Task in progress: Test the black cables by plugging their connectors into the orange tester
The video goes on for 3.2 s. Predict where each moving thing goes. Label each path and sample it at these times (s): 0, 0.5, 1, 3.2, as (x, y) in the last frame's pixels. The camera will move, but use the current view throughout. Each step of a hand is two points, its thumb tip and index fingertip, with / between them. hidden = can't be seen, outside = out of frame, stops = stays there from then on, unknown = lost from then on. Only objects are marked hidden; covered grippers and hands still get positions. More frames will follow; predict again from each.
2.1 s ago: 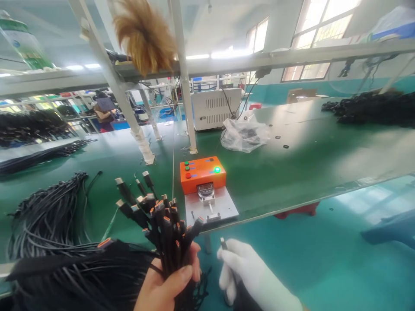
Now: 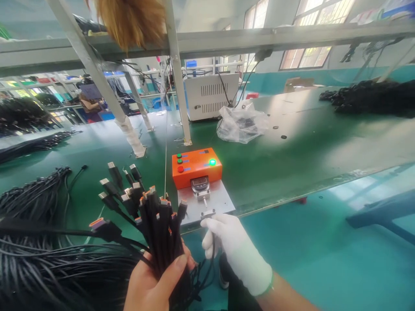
bundle of black cables: (158, 233) (162, 242) (168, 253) hidden
right hand: (205, 220)/(204, 230) (206, 219)/(206, 230) (228, 250)/(227, 247) (222, 243)/(226, 243)

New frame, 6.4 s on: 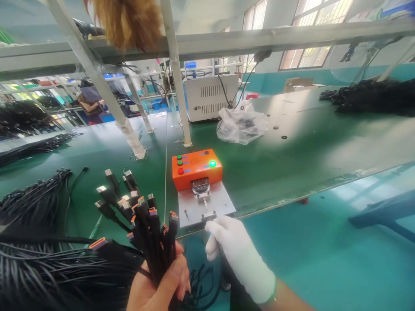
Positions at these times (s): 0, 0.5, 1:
right hand: (208, 222)/(210, 237) (207, 220)/(210, 233) (224, 240)/(225, 235)

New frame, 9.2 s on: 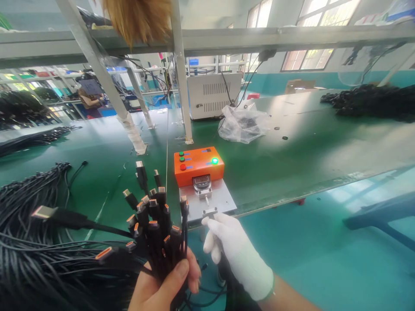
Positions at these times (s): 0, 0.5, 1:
right hand: (207, 217)/(202, 224) (210, 230)/(208, 239) (220, 232)/(205, 236)

